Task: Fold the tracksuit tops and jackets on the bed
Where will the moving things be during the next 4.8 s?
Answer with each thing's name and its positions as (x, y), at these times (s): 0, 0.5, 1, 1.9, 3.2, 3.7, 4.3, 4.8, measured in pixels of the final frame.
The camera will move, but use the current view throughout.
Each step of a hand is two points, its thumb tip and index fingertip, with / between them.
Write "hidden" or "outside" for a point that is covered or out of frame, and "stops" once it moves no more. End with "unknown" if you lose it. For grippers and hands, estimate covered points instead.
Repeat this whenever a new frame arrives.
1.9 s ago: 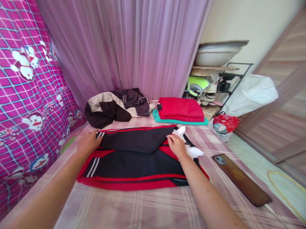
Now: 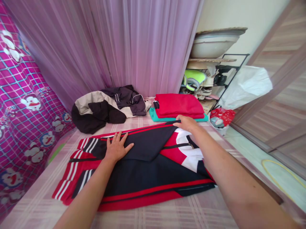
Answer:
left hand: (132, 143)/(127, 133) (133, 143)/(127, 133) (132, 143)/(126, 133) (127, 142)/(124, 134) (100, 170)/(105, 165) (99, 171)/(104, 168) stops
right hand: (173, 125)/(175, 122) (152, 135)/(151, 127) (148, 146)/(149, 137) (173, 147)/(171, 139) (181, 162)/(176, 160) stops

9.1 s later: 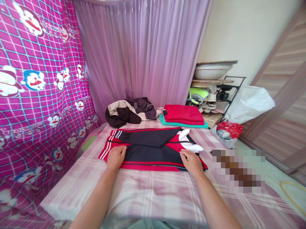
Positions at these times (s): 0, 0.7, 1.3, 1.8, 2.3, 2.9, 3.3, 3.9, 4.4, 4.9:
left hand: (126, 147)/(128, 148) (126, 147)/(128, 148) (126, 147)/(128, 148) (126, 147)/(128, 148) (126, 147)/(128, 148) (126, 147)/(127, 148) (126, 147)/(128, 148) (126, 147)/(128, 148) (126, 147)/(128, 148) (126, 142)/(128, 141)
right hand: (182, 153)/(178, 153) (182, 153)/(178, 152) (182, 154)/(178, 153) (182, 154)/(179, 153) (182, 154)/(178, 153) (182, 153)/(178, 153) (182, 153)/(178, 153) (182, 153)/(179, 153) (182, 154)/(179, 153) (190, 150)/(188, 148)

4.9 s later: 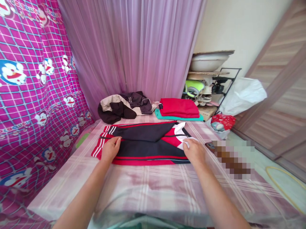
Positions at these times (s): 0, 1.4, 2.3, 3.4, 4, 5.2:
red and navy tracksuit top with white collar: (145, 143) (149, 146) (151, 143) (159, 144) (157, 145) (141, 151)
left hand: (120, 139)/(122, 138) (115, 128)/(113, 128) (117, 123)/(118, 120) (148, 123)/(145, 120) (137, 124)/(134, 125) (133, 130)/(131, 130)
right hand: (185, 144)/(183, 141) (122, 151)/(123, 151) (123, 146)/(122, 145) (163, 144)/(162, 140) (150, 161)/(152, 146) (167, 132)/(168, 131)

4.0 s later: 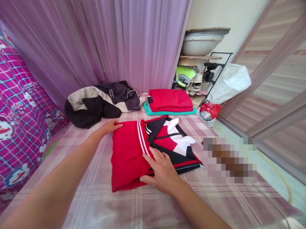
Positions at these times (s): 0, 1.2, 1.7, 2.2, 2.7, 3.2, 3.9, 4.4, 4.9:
red and navy tracksuit top with white collar: (148, 149) (130, 160) (133, 149) (133, 147) (134, 149) stops
left hand: (122, 124)/(119, 125) (117, 136)/(114, 134) (112, 134)/(109, 132) (113, 131)/(107, 124) (106, 149)/(107, 151) (109, 152)/(103, 153) (105, 145)/(103, 146) (109, 143)/(108, 144) (105, 152)/(105, 146)
right hand: (141, 177)/(142, 154) (159, 132)/(160, 130) (154, 116)/(158, 111) (155, 135)/(155, 131) (158, 139)/(160, 148) (157, 142)/(157, 148) (165, 139)/(165, 144) (164, 167)/(159, 149) (169, 171)/(158, 153)

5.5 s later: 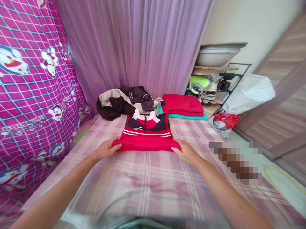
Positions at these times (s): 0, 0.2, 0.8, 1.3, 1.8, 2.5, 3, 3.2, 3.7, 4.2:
red and navy tracksuit top with white collar: (146, 135) (146, 140) (147, 139) (146, 140) (147, 144) stops
left hand: (123, 145)/(122, 143) (120, 146)/(117, 148) unknown
right hand: (173, 147)/(169, 142) (177, 148)/(171, 147) (168, 124)/(164, 128) (165, 127)/(167, 121) (146, 129)/(148, 126) (157, 128)/(159, 129) (157, 128)/(159, 129) (157, 128)/(159, 129) (157, 128)/(158, 127) (146, 133)/(146, 128)

